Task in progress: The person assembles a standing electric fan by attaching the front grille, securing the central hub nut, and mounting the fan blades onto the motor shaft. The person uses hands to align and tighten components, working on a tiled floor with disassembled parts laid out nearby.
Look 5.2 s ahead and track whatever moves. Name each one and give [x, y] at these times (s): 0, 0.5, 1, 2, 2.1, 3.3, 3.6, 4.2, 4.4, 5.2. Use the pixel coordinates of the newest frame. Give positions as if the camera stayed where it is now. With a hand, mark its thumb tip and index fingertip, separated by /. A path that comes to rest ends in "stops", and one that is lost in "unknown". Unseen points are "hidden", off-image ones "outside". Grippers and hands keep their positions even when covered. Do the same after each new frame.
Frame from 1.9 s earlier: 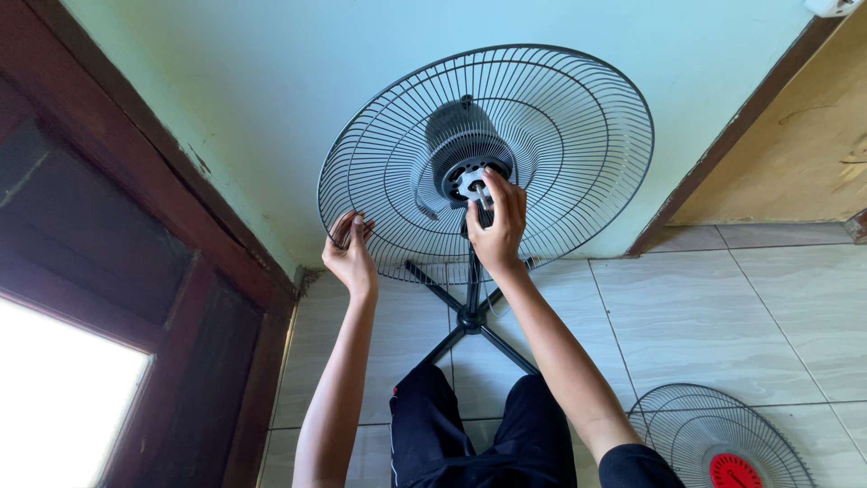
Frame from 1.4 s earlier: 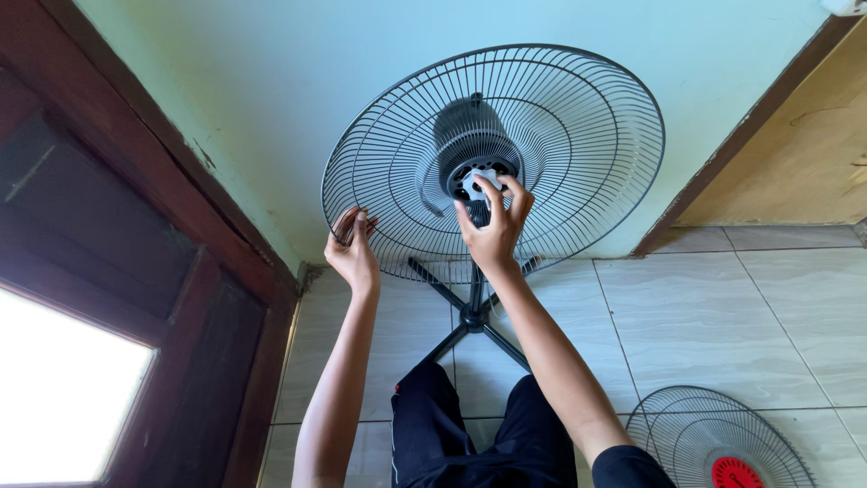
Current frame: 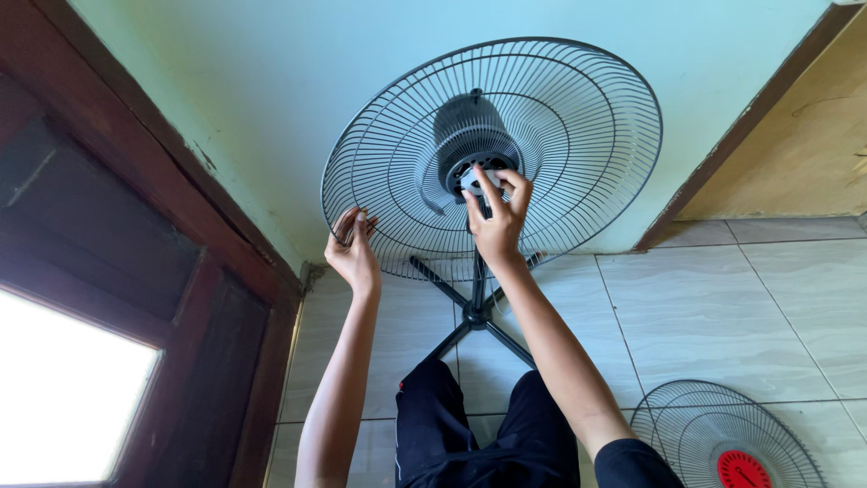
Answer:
right hand: [464, 191]/[477, 165] [466, 182]/[497, 171] [469, 189]/[485, 172] [464, 183]/[498, 179] [467, 184]/[500, 171] [459, 196]/[494, 163] [476, 201]/[486, 173] [496, 193]/[471, 181] [481, 191]/[473, 166] [495, 189]/[465, 184]

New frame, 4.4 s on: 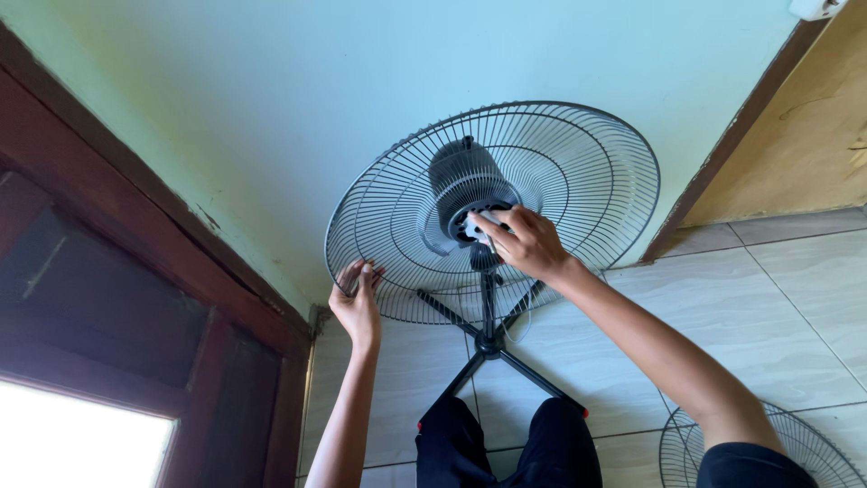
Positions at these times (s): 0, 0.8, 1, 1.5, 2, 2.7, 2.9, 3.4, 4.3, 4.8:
right hand: [481, 239]/[471, 217] [494, 236]/[464, 235] [481, 238]/[463, 231] [466, 244]/[458, 221] [467, 247]/[464, 216] [474, 240]/[474, 215] [463, 249]/[488, 220] [480, 230]/[456, 235] [487, 237]/[461, 235] [472, 237]/[474, 223]

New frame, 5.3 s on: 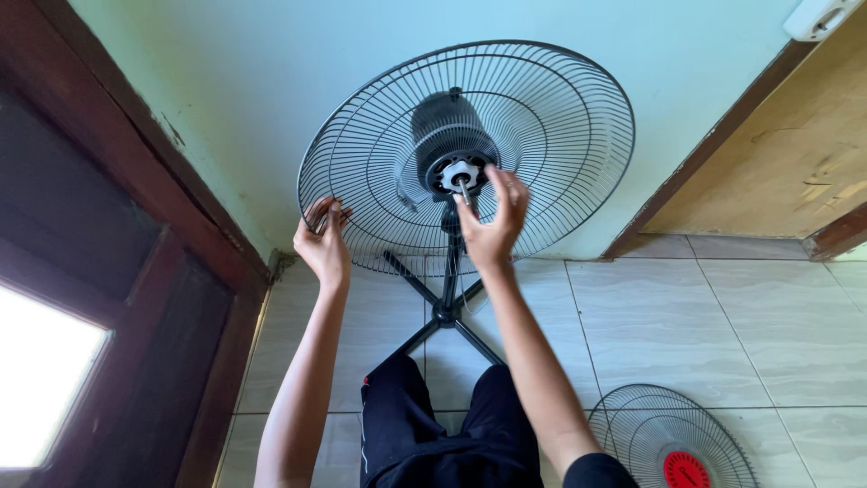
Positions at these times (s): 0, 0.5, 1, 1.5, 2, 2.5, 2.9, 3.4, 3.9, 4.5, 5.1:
right hand: [457, 196]/[495, 167] [596, 165]/[651, 160] [599, 146]/[601, 149] [599, 152]/[601, 153] [598, 156]/[609, 156] [496, 211]/[492, 187] [449, 202]/[457, 179] [446, 206]/[436, 184] [455, 186]/[442, 181] [427, 186]/[467, 177] [478, 186]/[452, 193]

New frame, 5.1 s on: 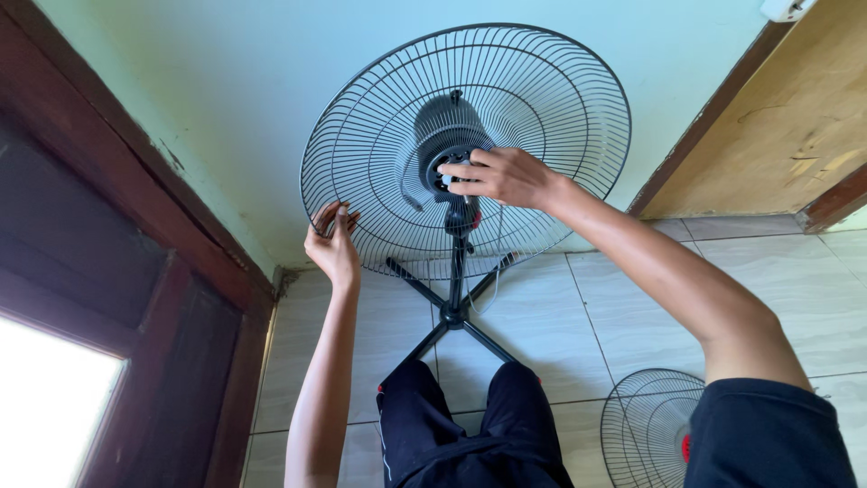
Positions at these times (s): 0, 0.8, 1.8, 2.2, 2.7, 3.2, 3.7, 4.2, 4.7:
right hand: [479, 176]/[454, 185] [441, 182]/[473, 166] [456, 192]/[451, 189] [433, 192]/[462, 180] [472, 183]/[449, 173] [462, 186]/[454, 181] [449, 194]/[466, 176] [458, 191]/[455, 166] [462, 183]/[442, 177]

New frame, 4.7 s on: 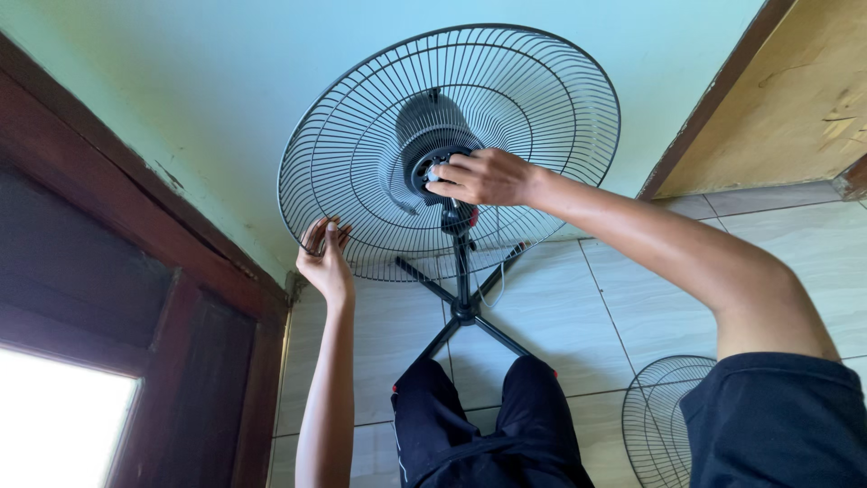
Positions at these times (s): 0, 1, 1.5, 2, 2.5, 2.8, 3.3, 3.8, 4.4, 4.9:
right hand: [452, 187]/[430, 181] [433, 198]/[445, 178] [459, 185]/[437, 192] [468, 173]/[435, 191] [457, 174]/[434, 186] [454, 184]/[439, 184] [449, 201]/[443, 189] [461, 179]/[427, 195] [423, 203]/[454, 179] [463, 190]/[424, 206]

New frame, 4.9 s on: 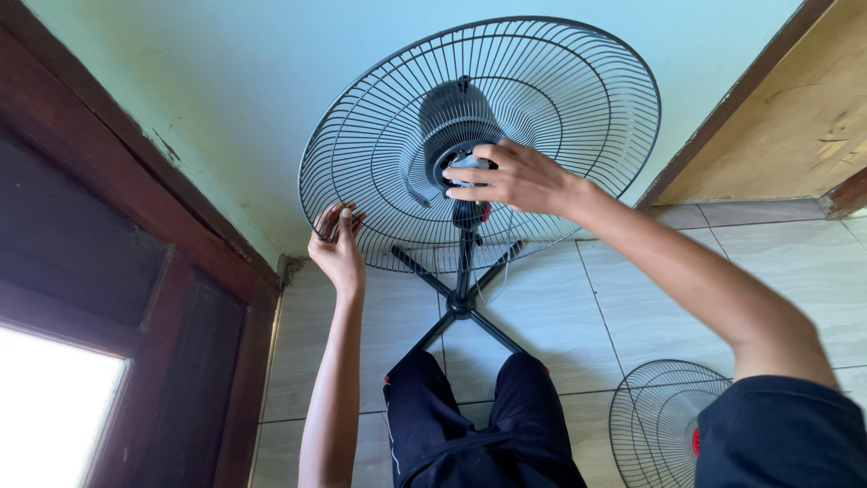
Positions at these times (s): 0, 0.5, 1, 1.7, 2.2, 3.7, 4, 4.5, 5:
black wire rear fan grille: [480, 145] [479, 144] [480, 145] [476, 140] [472, 141] [466, 192] [444, 219] [442, 190] [469, 196]
white plastic hub nut: [469, 169] [466, 167] [466, 172] [465, 169] [462, 170] [464, 210] stops
left hand: [344, 210]/[342, 204] [345, 208]/[342, 202] [344, 209]/[341, 203] [343, 209]/[341, 203] [341, 209]/[338, 202] [323, 226]/[326, 212] [313, 218]/[319, 204] [317, 224]/[320, 211] [385, 219]/[379, 204]
right hand: [490, 177]/[450, 192] [465, 175]/[454, 172] [458, 183]/[468, 165] [453, 184]/[468, 157] [464, 175]/[458, 170] [626, 166]/[613, 160] [621, 167]/[608, 168] [614, 175]/[601, 166] [610, 168]/[606, 153]

